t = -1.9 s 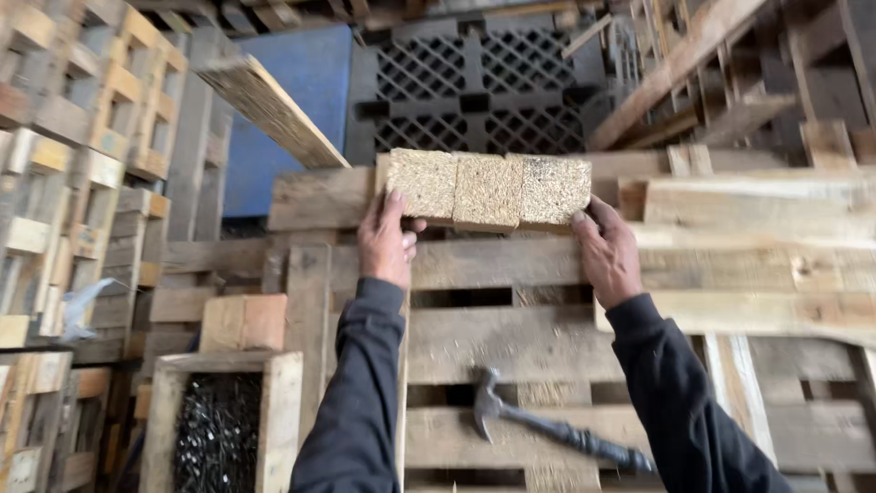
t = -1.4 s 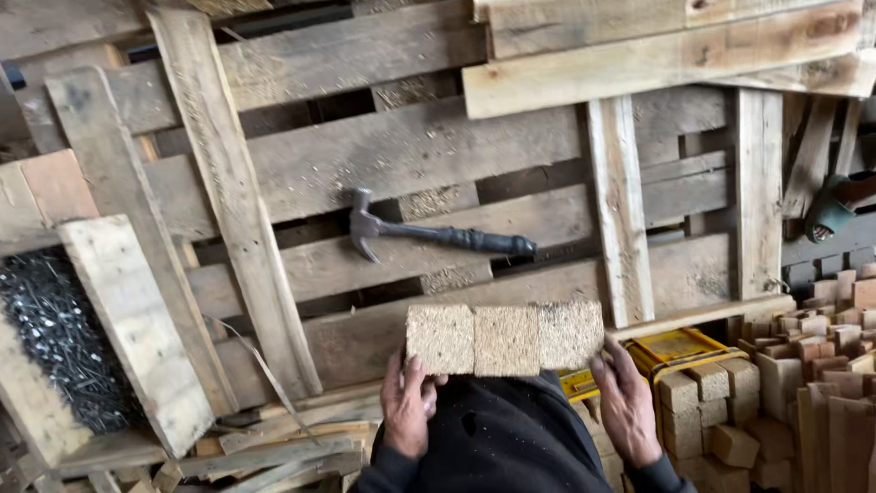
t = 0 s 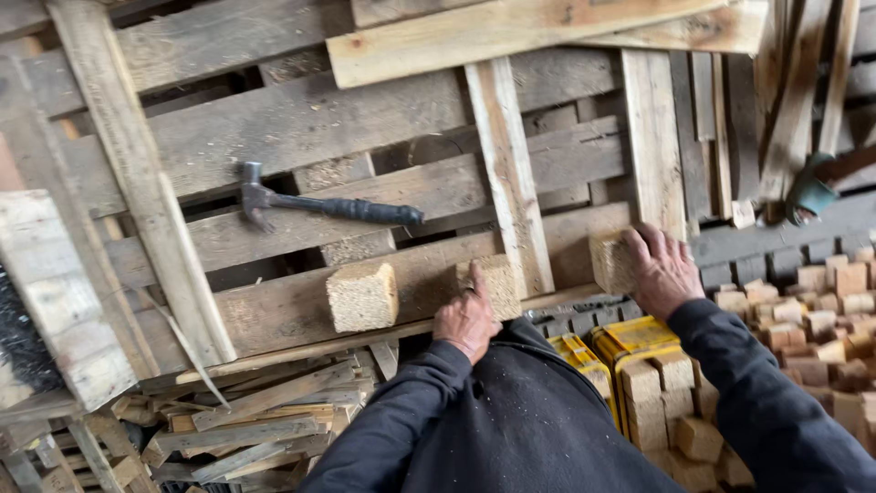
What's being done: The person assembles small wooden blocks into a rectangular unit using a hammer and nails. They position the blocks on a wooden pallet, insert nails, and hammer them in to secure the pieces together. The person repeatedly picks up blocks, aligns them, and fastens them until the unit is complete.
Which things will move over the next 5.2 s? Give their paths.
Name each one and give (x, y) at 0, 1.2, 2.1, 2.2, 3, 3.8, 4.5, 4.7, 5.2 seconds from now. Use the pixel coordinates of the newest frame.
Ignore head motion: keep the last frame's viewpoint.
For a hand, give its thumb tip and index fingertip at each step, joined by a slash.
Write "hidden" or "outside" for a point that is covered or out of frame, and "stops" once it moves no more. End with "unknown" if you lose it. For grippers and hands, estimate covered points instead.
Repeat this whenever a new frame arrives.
pressed-wood block: (363, 297) (367, 306) (349, 325) (344, 330) (320, 324) stops
pressed-wood block: (616, 260) (626, 257) (626, 257) (626, 257) (631, 279) (594, 276) (563, 277) (593, 287) (591, 279)
left hand: (501, 328)/(468, 259) (325, 346)/(322, 303) (324, 319)/(331, 308) (317, 336)/(314, 324) (602, 276)/(595, 248) (573, 263)/(583, 251) (552, 276)/(529, 264) (589, 268)/(586, 251) (581, 264)/(587, 236)
right hand: (640, 280)/(625, 227) (376, 312)/(396, 277) (366, 358)/(352, 293) (364, 360)/(344, 294) (607, 297)/(656, 291) (558, 321)/(591, 313) (561, 324)/(567, 321) (564, 314)/(558, 319) (579, 314)/(582, 319)

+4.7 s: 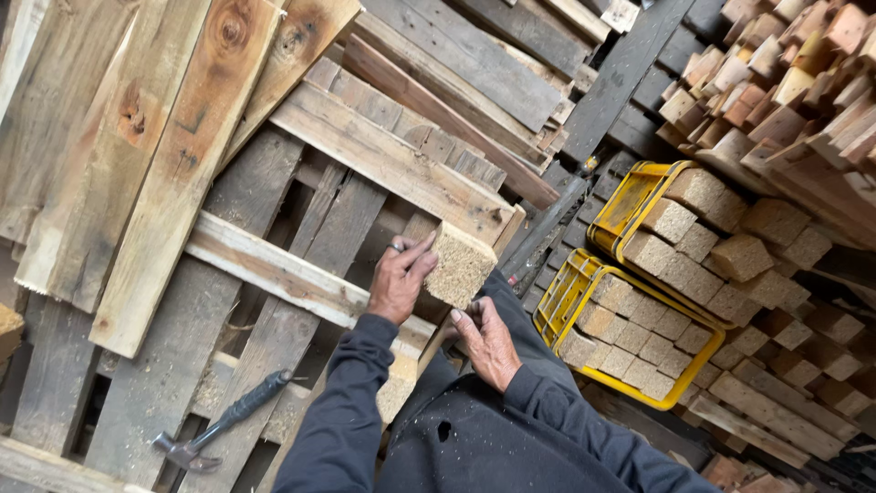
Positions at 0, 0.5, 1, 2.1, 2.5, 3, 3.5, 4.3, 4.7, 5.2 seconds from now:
pressed-wood block: (458, 266) (445, 266) (454, 262) (450, 232) stops
pale plank with orange knotted end: (185, 178) (185, 178) (185, 178) (171, 154) (151, 167) (176, 198) (91, 207) (91, 207) (136, 202) (145, 138)
grayish plank with center knot: (126, 144) (126, 144) (126, 144) (126, 144) (126, 144) (126, 144) (126, 144) (55, 91) (45, 76) (45, 76)
left hand: (435, 260)/(430, 239) (419, 269)/(407, 238) (433, 287)/(420, 260) (337, 315)/(349, 298) (293, 333)/(305, 316) (261, 271)/(269, 256) (238, 191)/(236, 201) (237, 192)/(230, 200) (245, 196)/(241, 202) (256, 200)/(257, 206)
right hand: (454, 311)/(460, 312) (462, 303)/(472, 300) (497, 267)/(501, 259) outside outside (311, 40)/(320, 24) (192, 20)/outside (104, 94)/(70, 77) (223, 163)/(143, 127) (246, 121)/(155, 77)

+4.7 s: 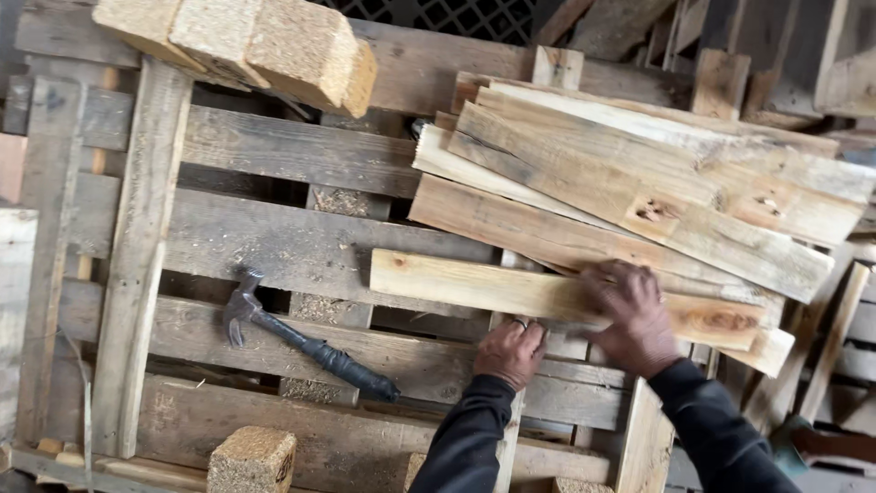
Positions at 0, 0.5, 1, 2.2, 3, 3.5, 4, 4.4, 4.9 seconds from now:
pale plank with orange knotted end: (561, 297) (588, 258) (562, 262) (541, 304) (535, 309) (540, 350) (571, 376) (571, 376) (535, 354)
grayish plank with center knot: (637, 203) (637, 203) (637, 203) (616, 209) (581, 205) stops
thin brownish plank: (582, 249) (582, 249) (582, 249) (582, 249) (518, 259) (513, 313) (464, 298) stops
left hand: (550, 332)/(541, 327) (546, 338)/(537, 336) (540, 347)/(534, 345) (547, 338)/(538, 330) (545, 368)/(544, 355) (561, 409)/(554, 396) (563, 418)/(553, 412) (581, 328)/(573, 323) (600, 327)/(591, 320)
right hand: (580, 314)/(597, 256) (605, 306)/(628, 243) (754, 312)/(770, 305) (608, 254)/(610, 213) (554, 318)/(585, 313) (568, 316)/(580, 317) (633, 491)/(632, 476) (706, 421)/(714, 407) (760, 252)/(778, 252)

